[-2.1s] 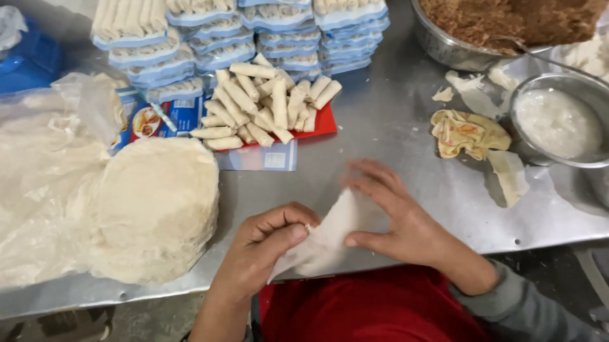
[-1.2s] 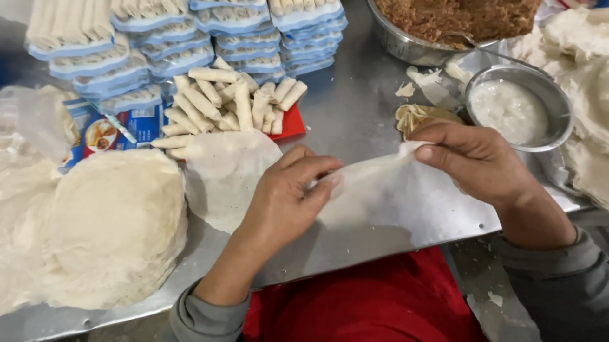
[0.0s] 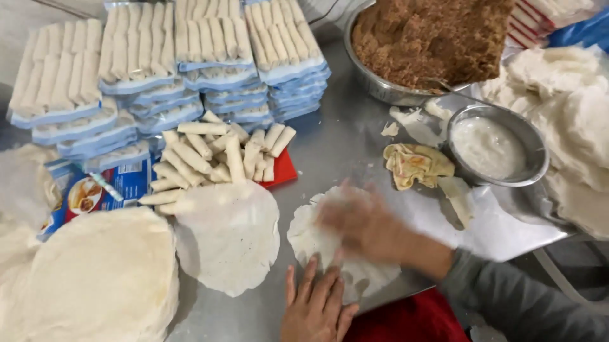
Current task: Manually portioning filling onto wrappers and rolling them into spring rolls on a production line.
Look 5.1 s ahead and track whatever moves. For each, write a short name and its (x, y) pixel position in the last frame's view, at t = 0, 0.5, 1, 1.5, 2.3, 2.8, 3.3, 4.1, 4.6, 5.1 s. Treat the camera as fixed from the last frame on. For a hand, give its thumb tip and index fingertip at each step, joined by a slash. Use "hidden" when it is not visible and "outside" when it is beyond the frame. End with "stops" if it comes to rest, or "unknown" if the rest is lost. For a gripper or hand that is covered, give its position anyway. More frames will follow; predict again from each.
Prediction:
thin round wrapper, made into a spring roll: (341, 245) (347, 240) (347, 240) (347, 240) (347, 240) (347, 240) (350, 212) (344, 229) (332, 251) (351, 255)
metal fork: (462, 94) (462, 94) (438, 123) (415, 151) (372, 248) hidden hidden hidden hidden hidden
left hand: (357, 306)/(343, 283) (361, 307)/(341, 282) (365, 303)/(345, 278) (350, 287)/(323, 251) (367, 284)/(353, 245) (329, 315)/(331, 294) (326, 220)/(326, 202) (324, 266)/(327, 253) (302, 298)/(326, 270) (364, 297)/(360, 270)
right hand: (343, 252)/(323, 215) (483, 88)/(489, 89) (431, 85)/(430, 90) (464, 154)/(438, 148) (419, 235)/(386, 237) (486, 147)/(506, 154) (371, 183)/(371, 179) (387, 254)/(380, 245) (370, 290)/(351, 283) (416, 251)/(410, 212)

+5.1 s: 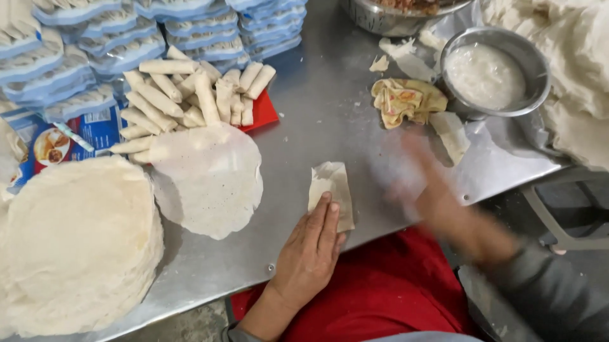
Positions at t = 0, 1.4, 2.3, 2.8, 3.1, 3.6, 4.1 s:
thin round wrapper, made into a spring roll: (330, 196) (321, 196) (333, 193) (327, 170) (327, 158) (302, 153) (181, 84)
left hand: (342, 234)/(337, 207) (350, 246)/(342, 218) (322, 190)/(318, 182) (314, 151)/(308, 137) (316, 165)/(319, 152) (271, 155)/(277, 152) (228, 155)/(212, 127)
right hand: (397, 187)/(391, 147) (335, 199)/(318, 165) (337, 180)/(344, 175) (335, 145)/(344, 140) (335, 164)/(332, 153) (361, 166)/(350, 148) (403, 163)/(386, 161)

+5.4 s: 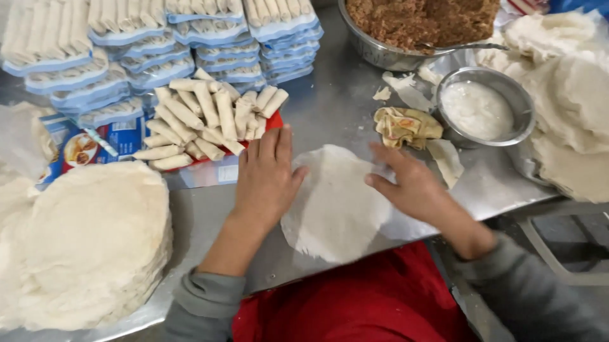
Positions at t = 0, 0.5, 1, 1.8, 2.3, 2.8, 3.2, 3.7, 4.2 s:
metal fork: (466, 47) (466, 47) (466, 47) (466, 47) (431, 27) (400, 9) (447, 18) (364, 190) (351, 202)
left hand: (310, 176)/(295, 138) (337, 243)/(313, 203) (352, 265)/(347, 231) (355, 267)/(347, 231) (354, 264)/(345, 229) (353, 262)/(345, 228) (358, 265)/(343, 227) (349, 227)/(335, 195) (343, 235)/(311, 200)
right hand: (367, 182)/(364, 156) (400, 169)/(396, 153) (444, 103)/(455, 100) (316, 199)/(301, 157) (465, 52)/(473, 43) (418, 10)/(431, 20) (467, 18)/(461, 16) (402, 181)/(376, 185) (402, 195)/(373, 192)

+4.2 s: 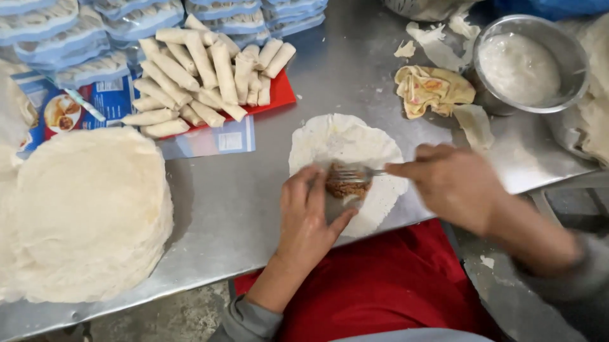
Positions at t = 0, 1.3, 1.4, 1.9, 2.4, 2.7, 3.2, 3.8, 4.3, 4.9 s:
thin round wrapper, made into a spring roll: (347, 173) (347, 173) (347, 173) (346, 170) (341, 143) (344, 152) (338, 150) (336, 179) (350, 174) (350, 178)
metal fork: (366, 173) outside outside outside stops
left hand: (355, 209)/(322, 171) (320, 232)/(327, 216) (319, 228)/(328, 216) (329, 214)/(330, 216) (334, 162)/(330, 150) (332, 184)/(330, 177) (308, 177)/(311, 171) (297, 229)/(313, 207) (362, 225)/(364, 201) (367, 224)/(366, 200)
right hand: (425, 165)/(391, 162) outside outside (391, 194)/(363, 181) (357, 163)/(345, 151) (358, 184)/(362, 177) (388, 161)/(382, 157) (375, 210)/(353, 203) (375, 211)/(358, 167) (362, 179)/(353, 135)

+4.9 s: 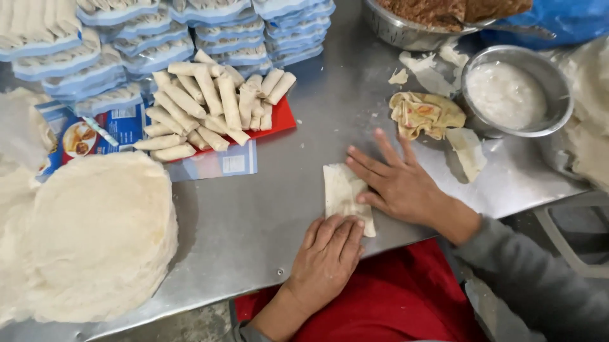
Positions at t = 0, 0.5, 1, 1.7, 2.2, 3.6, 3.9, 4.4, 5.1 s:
thin round wrapper, made into a spring roll: (347, 199) (346, 194) (347, 181) (345, 155) (167, 57) (180, 92) stops
small bunch of round wrappers: hidden hidden hidden hidden hidden (303, 198) (298, 189) (296, 215) (300, 200)
left hand: (364, 245)/(362, 221) (348, 239)/(351, 216) (352, 206)/(350, 178) (349, 171)/(337, 134) (220, 96)/(206, 73) (267, 199)/(250, 171) (338, 220)/(336, 206) (270, 266)/(277, 257) (318, 209)/(319, 199)
right hand: (359, 201)/(349, 159) (364, 209)/(361, 205) (357, 193)/(364, 189) (353, 156)/(357, 142) (360, 159)/(360, 137) (380, 175)/(329, 193) (356, 196)/(341, 189) (356, 193)/(339, 194) (338, 197)/(333, 200)

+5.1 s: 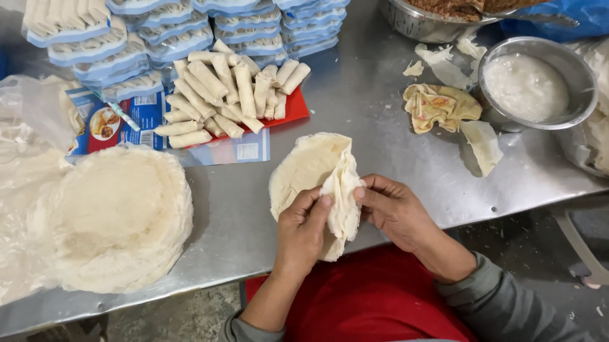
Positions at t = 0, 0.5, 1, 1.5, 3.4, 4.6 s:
small bunch of round wrappers: (312, 190) (340, 190) (451, 158) (362, 192) (363, 161) (349, 190)
thick layer of round wrappers: hidden (299, 186) (140, 189) (138, 196) stops
left hand: (329, 199)/(331, 190) (316, 190)/(320, 184) (85, 226)/(80, 212) (335, 196)/(313, 175) (289, 321)/(276, 271) (304, 213)/(309, 203)
right hand: (350, 188)/(344, 191) (367, 177)/(359, 177) (524, 126)/(482, 114) (335, 201)/(339, 195) (326, 196)/(331, 170) (362, 176)/(355, 170)

